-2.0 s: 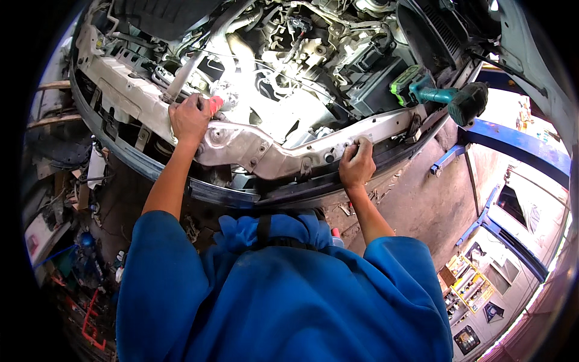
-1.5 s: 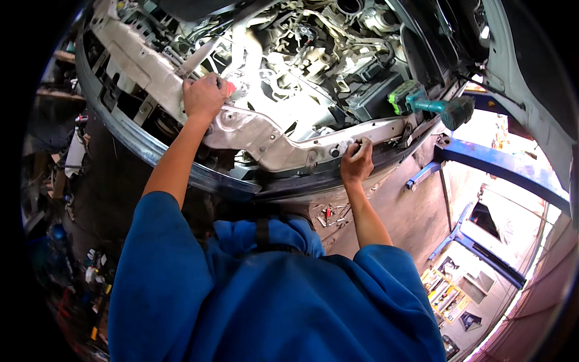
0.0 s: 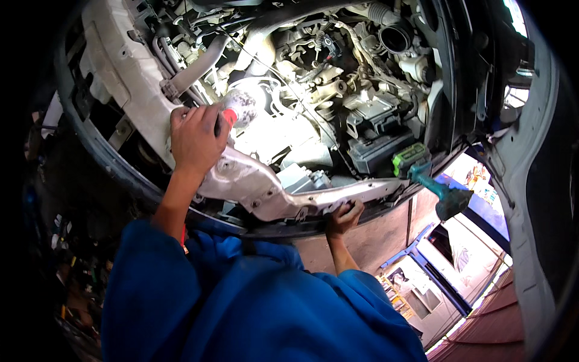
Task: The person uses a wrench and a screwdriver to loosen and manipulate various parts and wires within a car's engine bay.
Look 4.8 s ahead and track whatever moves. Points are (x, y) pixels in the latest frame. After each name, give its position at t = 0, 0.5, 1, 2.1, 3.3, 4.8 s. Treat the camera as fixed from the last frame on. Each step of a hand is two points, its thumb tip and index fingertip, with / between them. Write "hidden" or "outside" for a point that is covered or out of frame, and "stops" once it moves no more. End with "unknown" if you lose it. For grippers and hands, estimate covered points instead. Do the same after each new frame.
left hand: (223, 119)/(219, 107) (219, 118)/(218, 106) (218, 112)/(216, 104) stops

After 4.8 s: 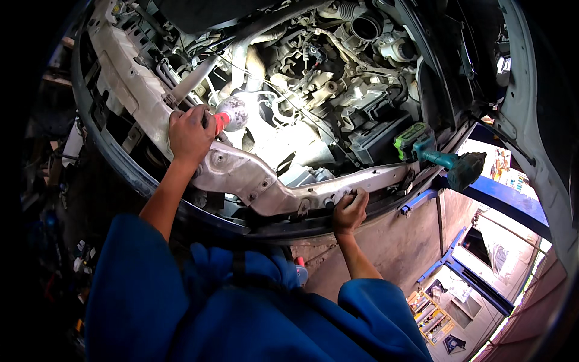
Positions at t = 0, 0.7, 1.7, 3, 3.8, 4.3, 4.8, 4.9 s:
work lamp with red handle: (225, 118) (227, 118) (218, 114) (217, 89) (161, 46) (172, 66) stops
left hand: (210, 115)/(205, 109) (208, 111)/(204, 108) (218, 118)/(202, 100) (211, 105)/(203, 90) (155, 59)/(142, 50) (270, 138)/(262, 119) (287, 166)/(264, 160) (274, 158)/(259, 150)
right hand: (349, 195)/(354, 190) (347, 192)/(353, 187) (340, 187)/(349, 184) stops

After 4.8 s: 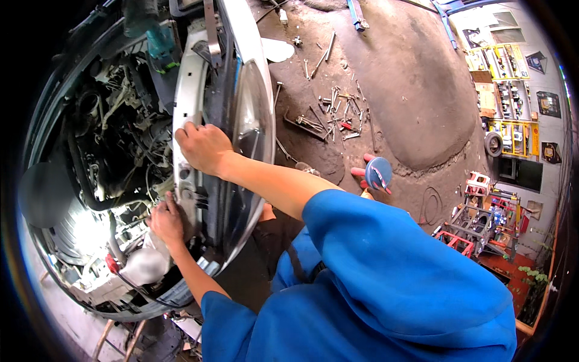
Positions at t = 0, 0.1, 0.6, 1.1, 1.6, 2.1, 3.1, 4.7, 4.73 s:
screwdriver with teal and yellow handle: hidden hidden hidden (306, 121) (310, 124) (315, 128) (230, 172) (176, 150) (176, 150)
left hand: (169, 194)/(168, 207) (165, 200)/(163, 208) (117, 258)/(116, 253) (291, 164)/(285, 166) (300, 168)/(296, 174) (278, 158)/(276, 168) (186, 165)/(180, 174) (292, 266)/(292, 263) (294, 268)/(294, 265)
right hand: (187, 146)/(187, 139) (183, 149)/(182, 142) (305, 177)/(302, 172) (320, 144)/(320, 144) (298, 124)/(297, 123) (315, 130)/(317, 125) (250, 195)/(244, 187) (197, 159)/(189, 146) (197, 159)/(189, 146)

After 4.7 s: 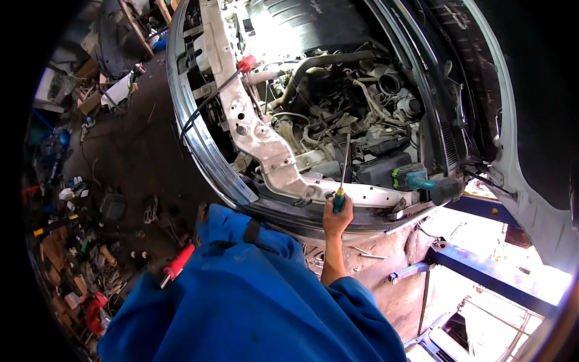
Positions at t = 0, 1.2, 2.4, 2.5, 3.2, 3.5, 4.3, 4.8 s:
screwdriver with teal and yellow handle: (341, 184) (305, 46) (302, 49) (304, 51) (308, 67) (309, 46) (328, 54) (312, 71)
left hand: (202, 249)/(202, 248) (302, 90)/(296, 93) (296, 98)/(292, 100) (296, 101)/(295, 102) (301, 98)/(301, 85) (301, 77)/(301, 74) (308, 83)/(305, 79) (311, 112)/(317, 91)
right hand: (332, 200)/(342, 194) (313, 49)/(317, 45) (305, 48)/(309, 44) (307, 46)/(310, 44) (309, 68)/(314, 66) (313, 44)/(317, 43) (330, 48)/(332, 49) (315, 70)/(320, 67)

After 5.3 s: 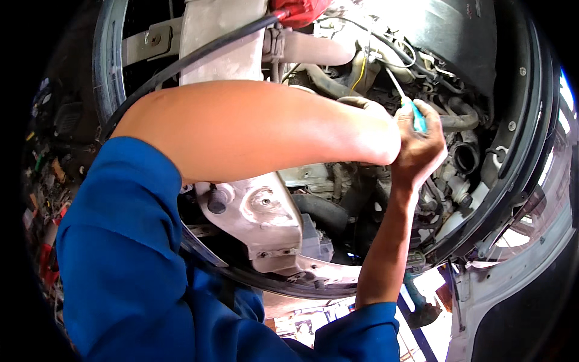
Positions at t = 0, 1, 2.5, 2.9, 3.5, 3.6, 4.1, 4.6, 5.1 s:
screwdriver with teal and yellow handle: (404, 99) (418, 129) (380, 70) (377, 68) (381, 55) (383, 62) (372, 50) (373, 55) (375, 61)
left hand: (359, 152)/(358, 140) (383, 123)/(380, 101) (359, 69)/(363, 61) (343, 68)/(362, 61) (353, 53)/(371, 53) (351, 57)/(367, 57) (378, 55)/(363, 36) (369, 60)/(373, 41) (366, 68)/(376, 45)
right hand: (408, 106)/(418, 101) (424, 135)/(431, 131) (393, 108)/(411, 108) (391, 105)/(409, 106) stops

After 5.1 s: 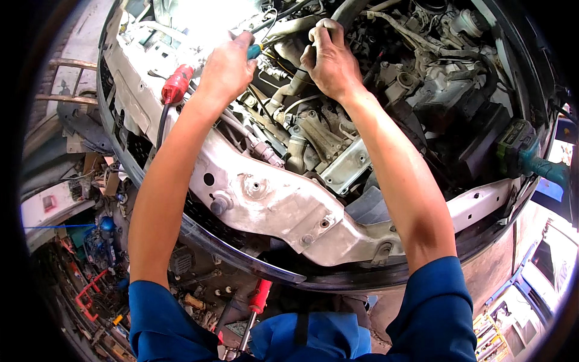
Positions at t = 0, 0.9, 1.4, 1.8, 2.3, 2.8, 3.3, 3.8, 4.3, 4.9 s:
left hand: (260, 58)/(247, 43) (261, 60)/(248, 51) (261, 55)/(252, 44) (260, 50)/(246, 60) (264, 65)/(251, 57) (263, 48)/(249, 59) (251, 55)/(251, 65) (255, 50)/(246, 50) (263, 65)/(252, 59) (265, 69)/(258, 57)

